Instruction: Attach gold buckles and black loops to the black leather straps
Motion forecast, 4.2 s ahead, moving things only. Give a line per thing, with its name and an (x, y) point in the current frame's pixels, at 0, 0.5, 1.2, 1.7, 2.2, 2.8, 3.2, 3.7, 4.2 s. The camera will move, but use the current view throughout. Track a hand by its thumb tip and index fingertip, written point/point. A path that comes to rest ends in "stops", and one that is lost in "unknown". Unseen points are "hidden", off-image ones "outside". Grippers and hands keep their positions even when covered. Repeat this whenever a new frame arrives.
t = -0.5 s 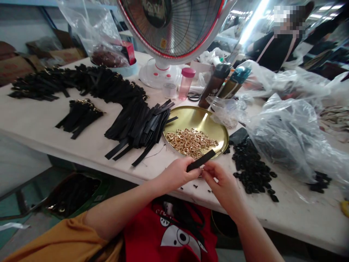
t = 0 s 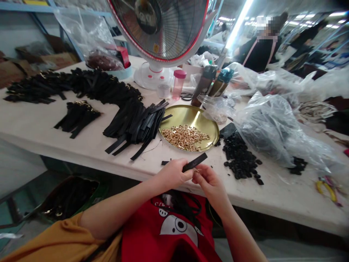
black leather strap: (190, 165) (194, 174) (195, 171) (194, 176) (195, 178) (197, 175) (199, 177) (193, 178) (195, 179)
gold buckle: (197, 171) (202, 168) (193, 169) (191, 175) (192, 178) (194, 174) (196, 175) hidden hidden
left hand: (194, 171)/(192, 173) (192, 176)/(194, 180) (192, 173)/(194, 176) (193, 180)/(189, 183) (195, 183)/(191, 187) (198, 179)/(192, 183) (198, 177)/(198, 178) (198, 179)/(195, 185) (202, 180)/(200, 185)
right hand: (195, 175)/(194, 168) (206, 168)/(205, 164) (196, 170)/(194, 168) (199, 174)/(197, 182) (196, 178)/(194, 181) (197, 174)/(194, 174) (214, 177)/(208, 176) (248, 168)/(246, 170) (244, 166)/(244, 159)

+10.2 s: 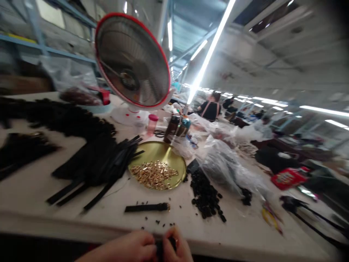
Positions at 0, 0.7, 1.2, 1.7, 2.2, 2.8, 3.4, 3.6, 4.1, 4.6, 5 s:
black leather strap: (160, 248) (158, 237) (159, 235) (158, 238) (161, 242) (161, 250) (159, 249) (160, 244) (160, 241) (160, 243) (162, 249)
gold buckle: hidden (179, 234) (179, 231) (178, 235) (178, 240) (176, 246) (175, 247) (176, 243) (180, 235) (179, 239) hidden
small black loop: hidden (162, 236) (165, 233) (163, 237) (164, 241) (163, 249) (162, 248) (164, 244) (166, 238) (165, 241) (165, 249)
left hand: (157, 250)/outside (158, 234)/(148, 252) (160, 240)/(156, 242) (157, 243)/(153, 245) (160, 239)/(154, 250) (160, 246)/(156, 258) (159, 255)/outside (159, 248)/outside (160, 248)/(156, 258) (158, 253)/outside (161, 252)/outside
right hand: (163, 235)/(165, 241) (166, 233)/(168, 240) (169, 223)/(170, 229) (164, 237)/(166, 233) (167, 235)/(167, 238) (166, 243)/(167, 247) (166, 242)/(162, 236) (169, 238)/(166, 231) (172, 230)/(169, 227) (172, 233)/(168, 229) (170, 238)/(166, 236)

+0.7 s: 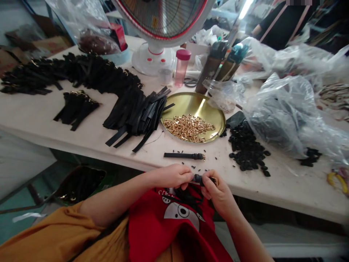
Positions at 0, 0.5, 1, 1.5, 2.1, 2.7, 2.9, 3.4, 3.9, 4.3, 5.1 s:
black leather strap: (194, 178) (193, 176) (192, 178) (196, 181) (196, 186) (194, 185) (195, 182) (195, 180) (195, 181) (197, 185) (197, 187)
gold buckle: (215, 180) (213, 177) (213, 180) (213, 183) (210, 187) (209, 187) (211, 185) (215, 180) (214, 182) hidden hidden
small black loop: (198, 178) (199, 176) (197, 178) (198, 181) (198, 186) (197, 185) (199, 183) (201, 180) (200, 182) (200, 186) (200, 188)
left hand: (195, 177)/(186, 187) (195, 180)/(191, 181) (193, 182)/(189, 182) (195, 180)/(190, 185) (196, 184)/(192, 190) (195, 190)/(192, 196) (196, 186)/(189, 195) (197, 186)/(193, 191) (195, 189)/(193, 194) (198, 189)/(193, 197) (199, 188)/(196, 199)
right hand: (203, 177)/(204, 182) (204, 170)/(204, 174) (199, 179)/(200, 176) (202, 178)/(202, 180) (201, 183)/(202, 185) (202, 183)/(196, 178) (204, 180)/(200, 174) (208, 176)/(203, 173) (207, 177)/(202, 174) (205, 181)/(200, 178) (204, 184)/(198, 181)

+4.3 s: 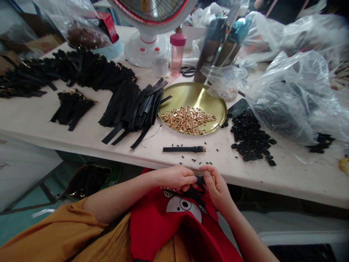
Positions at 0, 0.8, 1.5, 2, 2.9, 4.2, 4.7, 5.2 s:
black leather strap: (197, 179) (196, 181) (197, 174) (194, 146) (179, 141) stops
small black loop: (200, 180) (200, 182) (201, 175) (198, 147) (196, 149) (196, 149) (196, 149) hidden
black leather strap: hidden hidden hidden hidden hidden (172, 147) (177, 142) (187, 143)
left hand: (197, 183)/(193, 191) (198, 181)/(195, 193) (199, 178)/(192, 186) (194, 150)/(193, 144) (129, 113)/(126, 109) (183, 139)/(189, 136) (186, 134)/(193, 133) (199, 129)/(204, 136)
right hand: (205, 174)/(200, 171) (204, 177)/(198, 174) (206, 171)/(201, 165) (207, 141)/(203, 143) (203, 145)/(199, 142) (246, 131)/(247, 130) (240, 140)/(244, 140) (257, 121)/(252, 121)

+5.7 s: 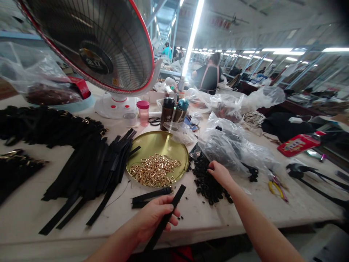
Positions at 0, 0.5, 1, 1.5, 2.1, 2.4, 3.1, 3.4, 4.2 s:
black leather strap: (166, 218) (175, 224) outside (158, 245) (161, 215) (158, 196) (150, 205) (148, 203) (163, 207)
small black loop: hidden (218, 176) (203, 224) (181, 209) (167, 208) hidden hidden hidden hidden
gold buckle: hidden hidden hidden hidden hidden hidden (179, 166) (161, 190) (172, 197)
left hand: (176, 208)/(178, 202) (186, 210)/(190, 210) outside/(201, 249) (170, 232)/(180, 226) (159, 219)/(168, 206) (158, 198)/(160, 202) (155, 200)/(157, 205) (158, 195)/(158, 198) (159, 212)/(163, 215)
right hand: (209, 170)/(209, 167) (216, 175)/(213, 174) (208, 226)/(205, 220) (184, 209)/(182, 204) (169, 210)/(170, 208) (175, 182)/(174, 184) (180, 167)/(178, 166) (162, 193)/(163, 187) (173, 198)/(173, 191)

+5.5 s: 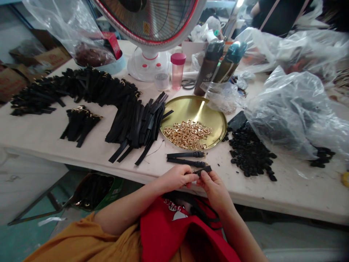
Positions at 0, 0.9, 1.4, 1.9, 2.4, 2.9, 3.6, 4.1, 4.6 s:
black leather strap: (197, 173) (198, 174) (198, 171) (201, 173) (206, 168) (204, 164) (202, 167) (200, 167) (198, 168)
small black loop: hidden hidden hidden (245, 166) (249, 158) (217, 164) (211, 164) (207, 168) (201, 169)
left hand: (198, 177)/(193, 183) (194, 177)/(192, 182) (198, 173)/(191, 179) (203, 175)/(204, 176) (209, 169)/(206, 172) (206, 165)/(206, 169) (202, 168)/(202, 173) (202, 169)/(202, 173) (197, 171)/(198, 166)
right hand: (202, 173)/(199, 174) (202, 173)/(197, 178) (201, 173)/(201, 171) (247, 167)/(243, 166) (248, 160)/(243, 160) (221, 160)/(217, 163) (216, 164)/(214, 167) (211, 166)/(208, 164) (209, 167)/(200, 168)

